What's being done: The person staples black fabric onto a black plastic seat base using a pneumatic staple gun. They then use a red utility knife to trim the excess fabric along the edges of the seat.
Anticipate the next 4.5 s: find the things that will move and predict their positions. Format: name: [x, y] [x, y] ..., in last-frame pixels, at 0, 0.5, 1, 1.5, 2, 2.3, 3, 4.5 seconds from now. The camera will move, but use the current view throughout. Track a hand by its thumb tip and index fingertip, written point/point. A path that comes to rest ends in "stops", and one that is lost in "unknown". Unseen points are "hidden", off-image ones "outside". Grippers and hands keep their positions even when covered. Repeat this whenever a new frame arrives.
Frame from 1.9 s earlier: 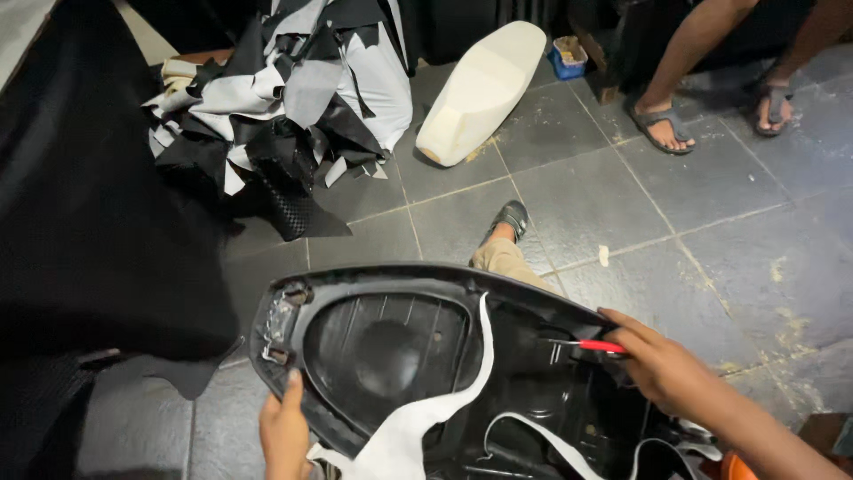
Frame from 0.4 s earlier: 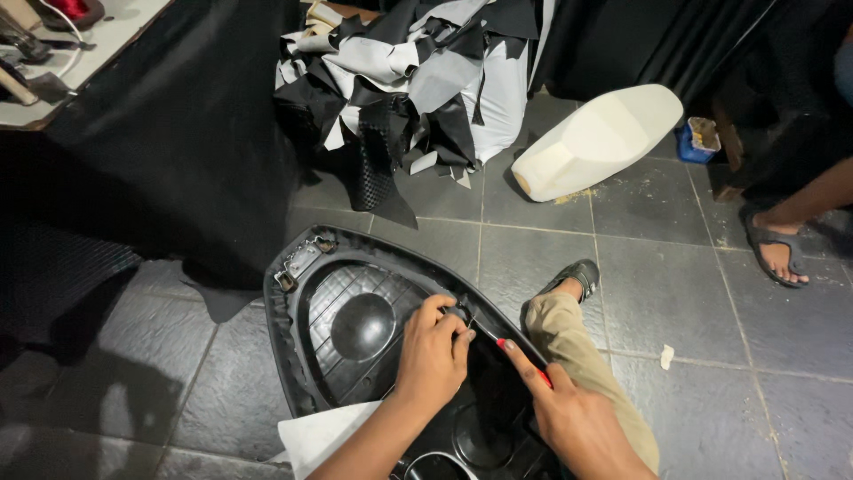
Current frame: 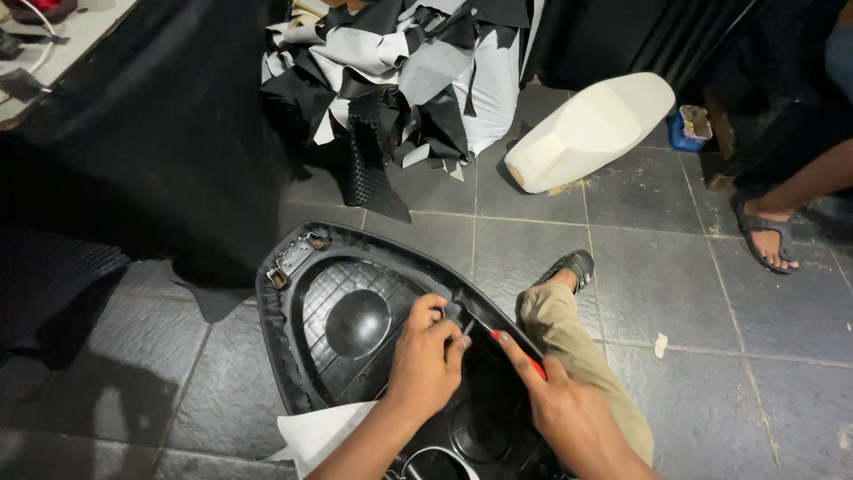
black plastic seat base: [407, 373] [406, 369] [416, 375] [409, 381] [412, 382] [416, 385] [421, 392] [418, 401]
red utility knife: [517, 352] [537, 374] [556, 405] [549, 402] [567, 424] [572, 432] [591, 464] [592, 469]
black and white fabric strip: [336, 432] [333, 432] [342, 443] [344, 442] [346, 441] [348, 441] [352, 449] [393, 460]
left hand: [465, 348]/[460, 355] [467, 386]/[461, 393] [452, 423]/[443, 429] [495, 382]/[489, 368] [506, 445]/[494, 451] [507, 472]/[493, 475] outside [538, 474]/[532, 458]
right hand: [541, 394]/[503, 346] [558, 417]/[528, 369] [576, 453]/[549, 399] [569, 454]/[543, 395] outside/[560, 417] outside/[564, 422] outside/[587, 456] outside/[585, 462]

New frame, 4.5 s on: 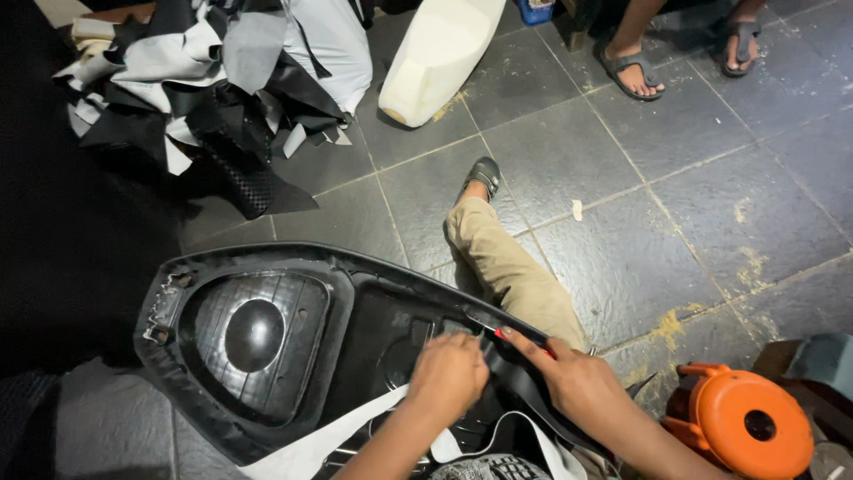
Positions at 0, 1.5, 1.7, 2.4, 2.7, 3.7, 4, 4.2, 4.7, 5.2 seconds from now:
black plastic seat base: [353, 363] [351, 369] [352, 368] [356, 365] [352, 367] [362, 352] [372, 346] [372, 344] [361, 350] [360, 355]
red utility knife: [520, 341] [561, 364] [557, 362] [579, 381] [584, 381] [581, 389] [595, 396] [593, 395] [589, 404] [596, 404]
black and white fabric strip: [367, 420] [505, 422] [507, 420] [522, 422] [514, 426] [520, 437] [531, 432] [529, 427] [526, 435] [514, 442]
left hand: [482, 367]/[475, 358] [508, 369]/[501, 369] [514, 369]/[501, 378] [519, 361]/[526, 360] [522, 395]/[507, 377] [505, 401]/[511, 399] [532, 384]/[511, 394] [527, 374]/[503, 387] [524, 380]/[534, 363] [550, 393]/[518, 371]
right hand: [555, 381]/[512, 338] [592, 405]/[560, 363] [585, 403]/[552, 360] [602, 424]/[576, 380] [604, 420]/[578, 379] [606, 434]/[573, 385] [610, 429]/[588, 393] [604, 427]/[584, 390] [596, 440]/[585, 398] [598, 431]/[585, 388]

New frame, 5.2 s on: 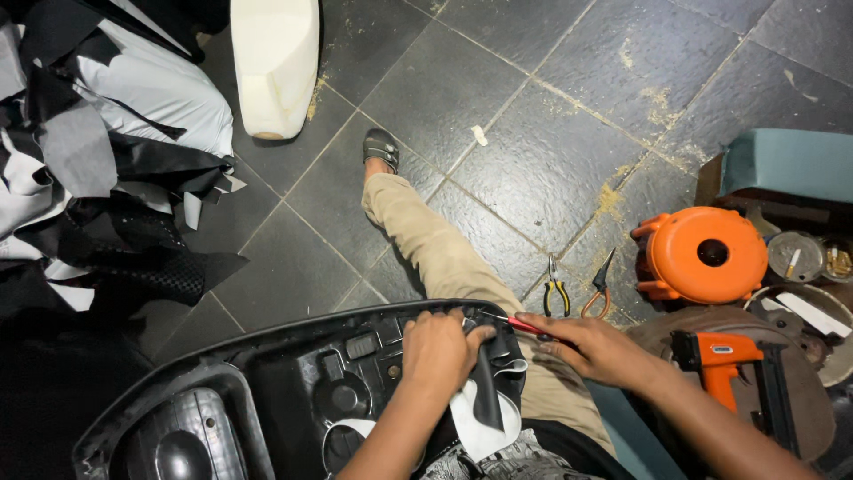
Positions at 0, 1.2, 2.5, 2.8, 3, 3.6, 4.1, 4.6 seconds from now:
red utility knife: [533, 329] [539, 328] [535, 354] [535, 352] [529, 351] [530, 360] [535, 383] [543, 386]
black and white fabric strip: [480, 400] [472, 398] [466, 406] [467, 399] [463, 396] [465, 390] [464, 386] [478, 381]
left hand: [492, 339]/[461, 332] [476, 349]/[470, 345] [458, 344]/[463, 333] [459, 343]/[468, 326] [457, 349]/[475, 328] [443, 346]/[458, 320] [430, 333]/[439, 308] [484, 338]/[498, 328]
right hand: [545, 353]/[517, 320] [558, 349]/[530, 322] [543, 383]/[528, 344] [541, 383]/[530, 342] [534, 385]/[524, 343] [534, 391]/[524, 349] [540, 414]/[534, 369] [550, 421]/[540, 372]

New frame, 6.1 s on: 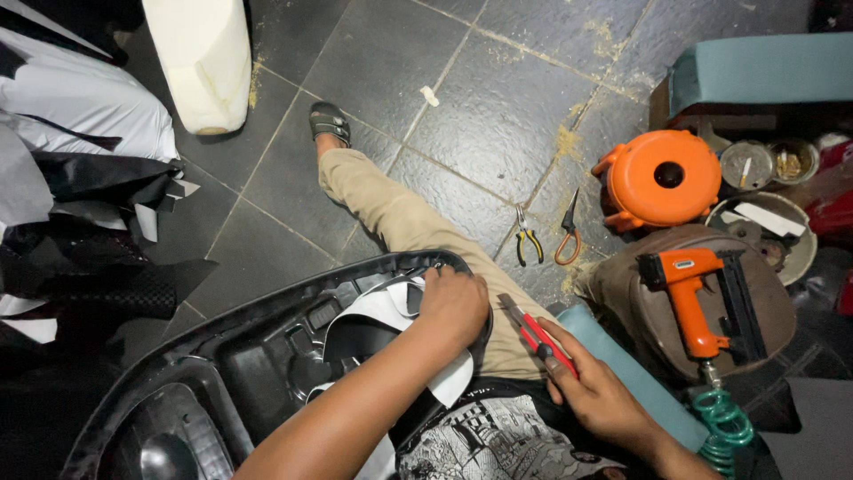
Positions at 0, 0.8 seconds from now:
black and white fabric strip: [386, 327] [372, 348]
left hand: [475, 304]/[475, 300] [471, 320]/[467, 315]
right hand: [548, 366]/[536, 328] [533, 366]/[516, 327]

